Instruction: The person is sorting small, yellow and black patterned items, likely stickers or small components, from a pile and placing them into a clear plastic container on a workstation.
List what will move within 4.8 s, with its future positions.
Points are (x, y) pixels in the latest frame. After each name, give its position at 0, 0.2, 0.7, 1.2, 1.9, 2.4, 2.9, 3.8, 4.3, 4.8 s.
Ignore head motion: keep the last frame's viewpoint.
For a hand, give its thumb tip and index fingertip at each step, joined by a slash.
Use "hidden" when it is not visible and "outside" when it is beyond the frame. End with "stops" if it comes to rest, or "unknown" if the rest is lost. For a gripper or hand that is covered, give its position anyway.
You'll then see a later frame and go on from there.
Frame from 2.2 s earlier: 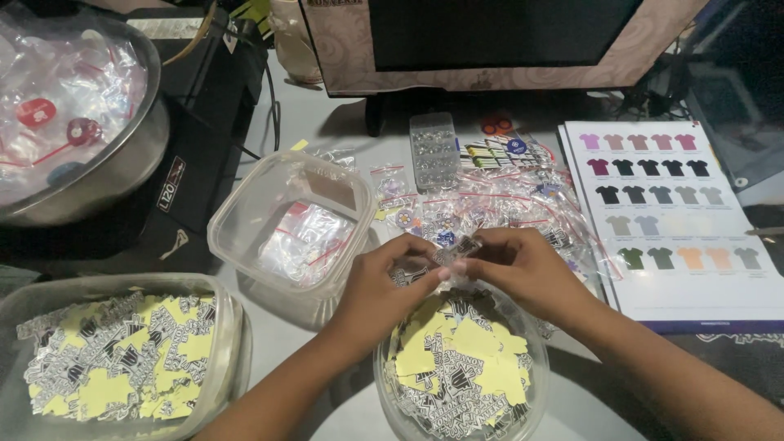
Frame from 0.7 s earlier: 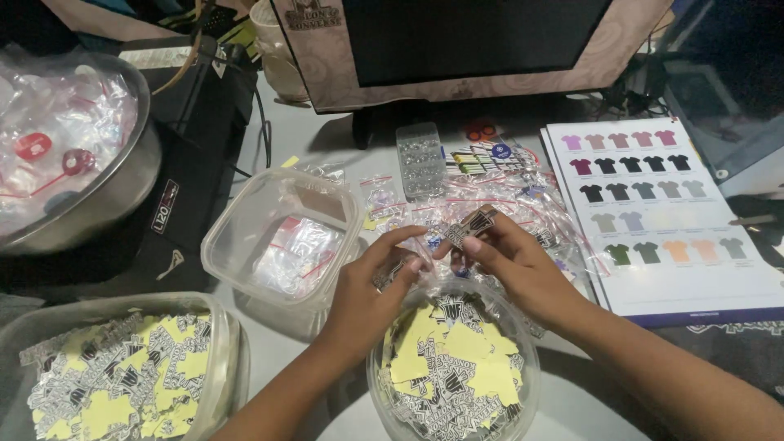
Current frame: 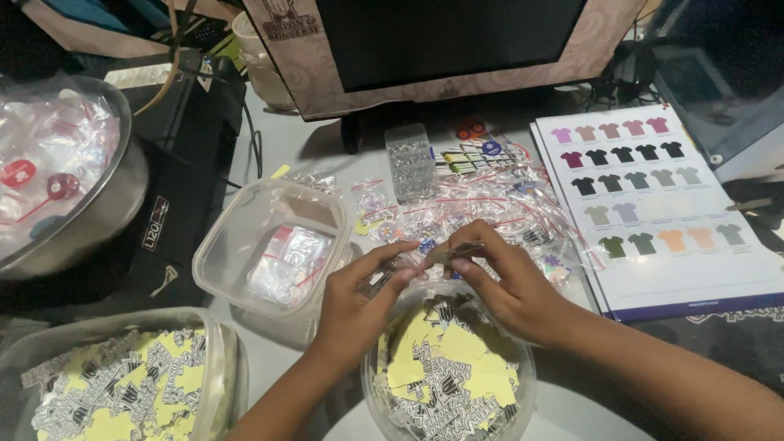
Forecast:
black and white logo sticker: (456, 251) (453, 257) (459, 232) (443, 261) (443, 253) (436, 246) (425, 257) (431, 263) (424, 265) (414, 261)
small clear zip bag: (392, 276) (398, 276) (404, 279) (413, 286) (420, 289) (418, 290) (415, 283) (423, 290) stops
left hand: (414, 276)/(415, 244) (410, 274)/(419, 243) (441, 308)/(423, 239) (436, 301)/(418, 253) (453, 303)/(419, 258) (444, 296)/(416, 253) (426, 290)/(416, 277) (424, 278)/(420, 287) (415, 277)/(411, 272) (406, 274)/(396, 284)
right hand: (453, 265)/(441, 259) (457, 272)/(439, 263) (459, 244)/(445, 249) (449, 273)/(469, 281) (441, 272)/(463, 274) (430, 259)/(446, 278) (427, 272)/(444, 277) (443, 299)/(445, 289) (447, 300)/(438, 282) (445, 289)/(442, 280)

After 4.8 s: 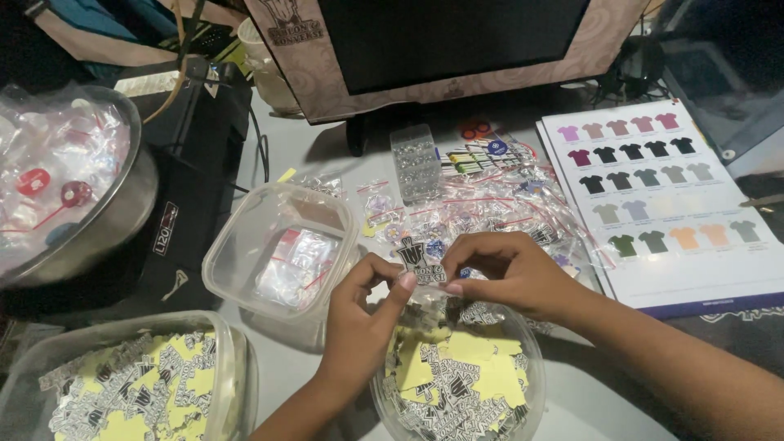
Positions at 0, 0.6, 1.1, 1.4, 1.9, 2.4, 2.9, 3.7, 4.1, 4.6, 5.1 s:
black and white logo sticker: (419, 263) (416, 258) (425, 263) (436, 264) (432, 263) (439, 264) (448, 267) (421, 275) (408, 290) (401, 285) (418, 273)
small clear zip bag: (428, 292) (425, 288) (429, 286) (428, 285) (422, 289) (425, 290) (431, 292) (439, 274) (442, 288) (436, 287) (442, 274)
left hand: (411, 276)/(401, 286) (407, 274)/(399, 285) (416, 278)/(411, 277) (421, 284)/(420, 254) (439, 305)/(422, 250) (452, 308)/(426, 255) (460, 311)/(432, 261) (441, 299)/(422, 249) (434, 292)/(430, 283) (425, 290)/(420, 270) (416, 278)/(424, 247)
right hand: (450, 290)/(447, 282) (444, 284)/(446, 276) (441, 276)/(449, 276) (443, 289)/(454, 286) (438, 285)/(454, 290) (443, 284)/(460, 288) (445, 296)/(440, 271) (443, 283)/(451, 275) (440, 302)/(448, 288) (448, 305)/(447, 289) (458, 288)/(459, 271)

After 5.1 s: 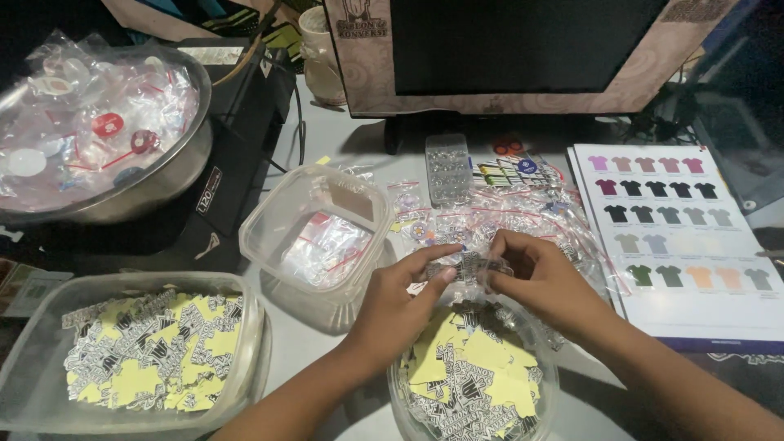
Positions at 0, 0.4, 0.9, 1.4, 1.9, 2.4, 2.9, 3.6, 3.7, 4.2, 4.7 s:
black and white logo sticker: (448, 268) (455, 263) (449, 271) (448, 272) (456, 262) (458, 268) (463, 276) (496, 241) (485, 274) hidden hidden
small clear zip bag: (472, 272) (473, 270) (476, 275) (471, 278) (476, 266) (476, 274) (477, 281) (504, 241) (495, 273) (484, 349) (461, 380)
left hand: (449, 271)/(459, 244) (456, 275)/(461, 238) (458, 278)/(465, 254) (455, 277)/(456, 260) (455, 279)/(448, 276) (454, 279)/(446, 253) (461, 284)/(450, 257) (464, 295)/(466, 273) (474, 313)/(473, 279) (490, 395)/(472, 341) (467, 407)/(444, 355)
right hand: (484, 288)/(487, 272) (476, 268)/(484, 269) (471, 283)/(483, 276) (476, 284)/(481, 284) (486, 264)/(487, 268) (482, 277)/(484, 282) (488, 284)/(494, 286) (543, 233)/(523, 233) (524, 263)/(504, 257) (477, 359)/(477, 330) (475, 407)/(495, 393)

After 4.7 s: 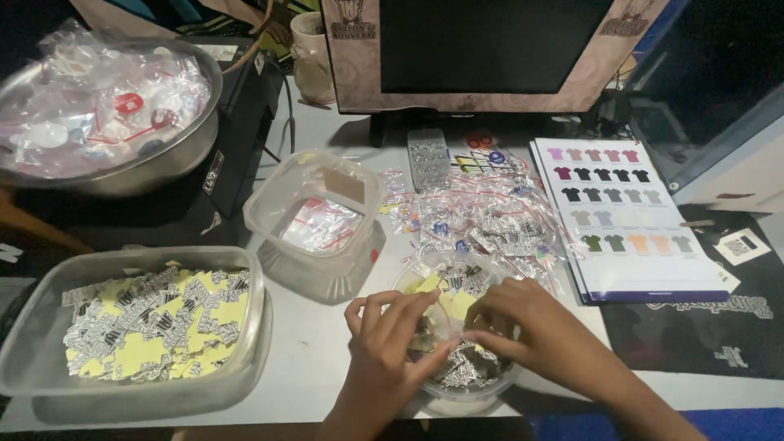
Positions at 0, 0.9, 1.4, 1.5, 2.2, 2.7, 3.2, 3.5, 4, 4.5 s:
black and white logo sticker: hidden (477, 308) (463, 326) (463, 324) (460, 328) (461, 325) (459, 328) (458, 330) (456, 333) (460, 345)
small clear zip bag: (450, 321) (456, 328) (456, 330) (457, 328) (459, 330) (462, 326) (466, 324) (464, 326) (459, 329) (462, 340)
left hand: (456, 341)/(436, 297) (468, 348)/(454, 302) (466, 342)/(452, 299) (467, 343)/(454, 301) (466, 344)/(458, 302) (465, 334)/(460, 294) (462, 333)/(466, 300) (470, 339)/(468, 293) (438, 321)/(433, 292) (448, 327)/(444, 325)
right hand: (462, 344)/(478, 334) (497, 326)/(501, 313) (492, 340)/(488, 327) (491, 337)/(486, 327) (489, 335)/(485, 329) (476, 324)/(488, 324) (474, 324)/(476, 319) (461, 318)/(455, 310) (459, 316)/(486, 321) (453, 332)/(482, 330)

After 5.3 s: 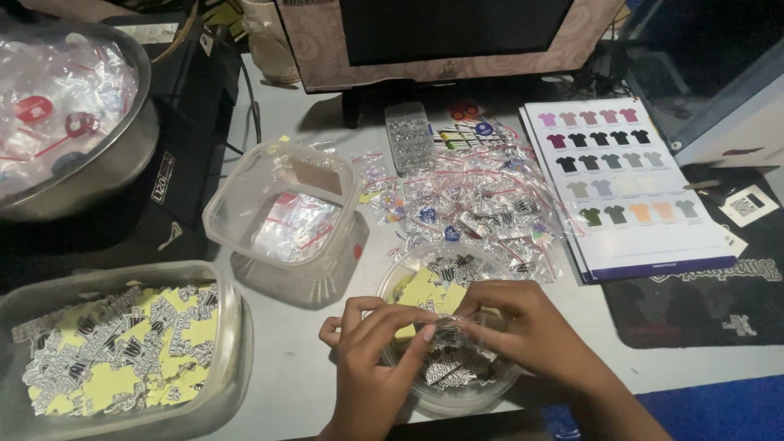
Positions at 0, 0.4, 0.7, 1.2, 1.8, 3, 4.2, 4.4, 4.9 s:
black and white logo sticker: (446, 336) (444, 336) (451, 340) (451, 340) (436, 315) hidden hidden hidden hidden
small clear zip bag: (448, 332) (447, 332) (454, 338) (453, 337) (444, 312) (493, 204) hidden hidden hidden
small clear zip bag with red stripe: hidden hidden hidden hidden hidden hidden hidden (320, 203) (356, 246)
left hand: (432, 326)/(432, 323) (426, 323)/(426, 324) (436, 327)/(432, 321) (438, 341)/(430, 335) (421, 324)/(417, 319) (406, 348)/(406, 332) (316, 229)/(322, 214) (313, 218)/(318, 199) (391, 262)/(388, 215)
right hand: (456, 325)/(463, 324) (450, 332)/(458, 331) (450, 335)/(467, 338) (457, 329)/(475, 333) (462, 309)/(461, 307) (499, 206)/(501, 193) (505, 211)/(500, 196) (502, 207)/(501, 193) (495, 218)/(497, 198)

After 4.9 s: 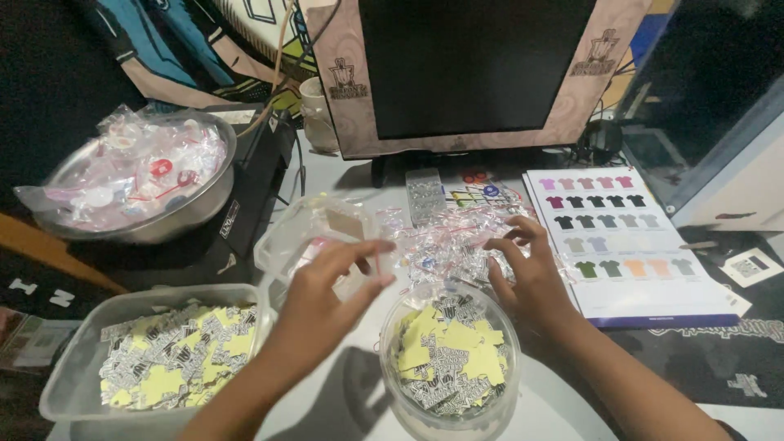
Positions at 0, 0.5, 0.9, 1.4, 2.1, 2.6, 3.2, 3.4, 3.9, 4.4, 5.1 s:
small clear zip bag with red stripe: (365, 269) (437, 288) (450, 296) (453, 306) (455, 318) (460, 328) (458, 327) (457, 326) (463, 322) (456, 294) (452, 287)
left hand: (390, 283)/(391, 248) (443, 306)/(439, 269) (466, 326)/(443, 289) (460, 334)/(446, 332) (454, 324)/(445, 332) (454, 333)/(448, 338) (451, 334)/(437, 343) (451, 331)/(432, 341) (448, 326)/(430, 336) (442, 299)/(437, 298) (419, 281)/(415, 252)
right hand: (489, 262)/(489, 245) (466, 296)/(454, 288) (457, 307)/(460, 311) (456, 319)/(460, 328) (458, 326)/(469, 331) (458, 337)/(474, 340) (461, 327)/(486, 344) (460, 322)/(486, 344) (479, 312)/(493, 323) (475, 301)/(475, 320) (482, 296)/(470, 295)

